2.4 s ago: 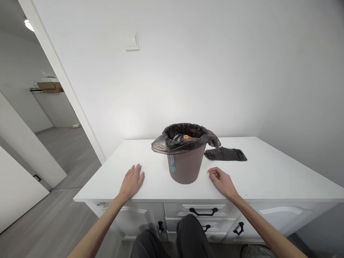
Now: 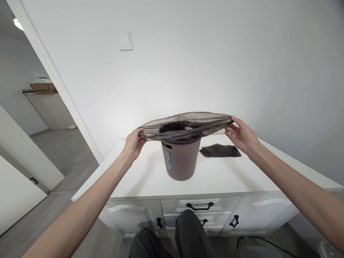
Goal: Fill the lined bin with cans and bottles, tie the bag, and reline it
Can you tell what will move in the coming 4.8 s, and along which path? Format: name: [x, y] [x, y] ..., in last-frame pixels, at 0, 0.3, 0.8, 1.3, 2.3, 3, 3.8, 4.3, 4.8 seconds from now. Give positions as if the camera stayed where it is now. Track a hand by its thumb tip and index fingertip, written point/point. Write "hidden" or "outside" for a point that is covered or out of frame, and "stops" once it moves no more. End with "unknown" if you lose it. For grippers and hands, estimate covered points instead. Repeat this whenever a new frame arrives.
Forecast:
left hand: [144, 129]/[142, 130] [144, 127]/[141, 128] [144, 128]/[141, 129] [151, 115]/[153, 116] [165, 110]/[167, 113] [154, 114]/[155, 115] stops
right hand: [230, 116]/[233, 120] [233, 116]/[236, 118] [234, 114]/[238, 119] [208, 104]/[212, 109] [185, 96]/[194, 102] [210, 114]/[203, 120] [192, 94]/[192, 106] [234, 94]/[229, 103] unknown

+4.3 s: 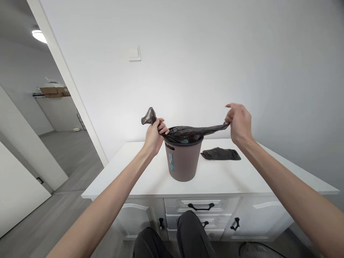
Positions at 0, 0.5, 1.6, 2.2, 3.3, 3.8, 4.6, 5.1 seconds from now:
black trash bag filled with cans and bottles: [184, 134] [185, 133] [184, 137] [187, 137] [185, 137] [181, 136] [179, 137] [189, 127]
left hand: [160, 118]/[161, 121] [160, 119]/[161, 121] [179, 122]/[179, 128] [185, 129]/[182, 137] [185, 119]/[187, 138] [169, 124]/[167, 135] [174, 118]/[176, 130] [153, 146]/[156, 151]

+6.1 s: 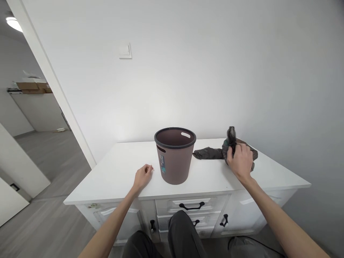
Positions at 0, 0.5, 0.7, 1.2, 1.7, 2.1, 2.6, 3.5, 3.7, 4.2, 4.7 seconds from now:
black trash bag filled with cans and bottles: [240, 150] [234, 157] [231, 157] stops
empty black trash bag: [210, 153] [210, 153] [210, 153] [210, 153] [199, 157] [193, 165] [192, 166] [199, 172] [199, 173] [190, 176] [179, 180]
left hand: [152, 166]/[153, 172] [152, 166]/[153, 171] [152, 166]/[153, 171] [151, 166]/[152, 172] [152, 166]/[153, 171] [151, 166]/[153, 171] [152, 165]/[153, 170] [182, 171]/[182, 175] [182, 170]/[182, 178] [181, 170]/[178, 179] [175, 169]/[173, 176]
right hand: [230, 148]/[233, 147] [216, 160]/[217, 159] [204, 167]/[202, 162] [195, 164]/[197, 160] [196, 166]/[197, 162] [196, 181]/[192, 176] [197, 177]/[195, 175] [210, 166]/[208, 164] [211, 166]/[207, 163] [203, 168]/[205, 165] [192, 172]/[191, 173]

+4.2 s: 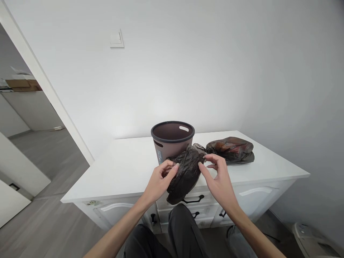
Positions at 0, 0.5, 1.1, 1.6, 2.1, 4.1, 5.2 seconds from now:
mauve plastic waste bin: [173, 148] [173, 148] [173, 148] [173, 148] [173, 148] [173, 148] [170, 154]
empty black trash bag: [185, 173] [176, 176] [187, 168] [189, 171] [192, 172] [176, 137] [168, 148]
left hand: [179, 165]/[175, 174] [172, 165]/[170, 172] [159, 149]/[155, 160] [163, 152]/[158, 164] [183, 174]/[174, 169] [164, 152]/[162, 139] [154, 129]/[158, 125]
right hand: [201, 162]/[203, 159] [190, 167]/[189, 168] [212, 170]/[214, 167] [204, 173]/[206, 162] [210, 159]/[215, 167] [184, 133]/[182, 133] unknown

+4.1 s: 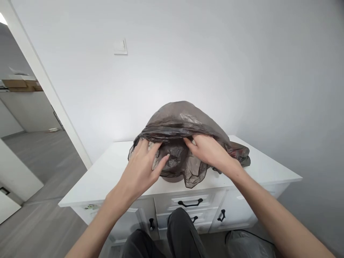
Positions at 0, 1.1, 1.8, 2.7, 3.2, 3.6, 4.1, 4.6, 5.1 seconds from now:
mauve plastic waste bin: [173, 158] [172, 157] [172, 157] [171, 156] [184, 128] [193, 132] [203, 136] stops
empty black trash bag: [178, 140] [171, 151] [174, 149] [172, 149] [185, 125] [193, 127] [203, 129] stops
left hand: [167, 154]/[165, 142] [157, 133]/[160, 129] [156, 148]/[153, 138] [147, 172]/[145, 164] stops

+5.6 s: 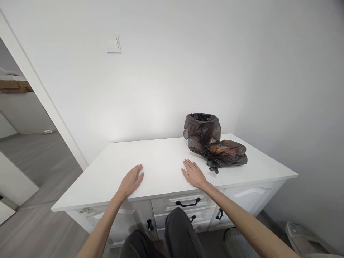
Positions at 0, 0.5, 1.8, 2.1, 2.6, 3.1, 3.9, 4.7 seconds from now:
black trash bag filled with cans and bottles: [226, 154] [226, 154] [226, 154] [226, 154] [226, 153] [208, 156] [178, 161] [176, 165]
left hand: [143, 174]/[143, 167] [143, 174]/[143, 168] [144, 174]/[145, 168] [144, 174]/[145, 168] [143, 174]/[145, 169] [148, 176]/[152, 173] [164, 175]/[163, 177] [166, 179]/[166, 170]

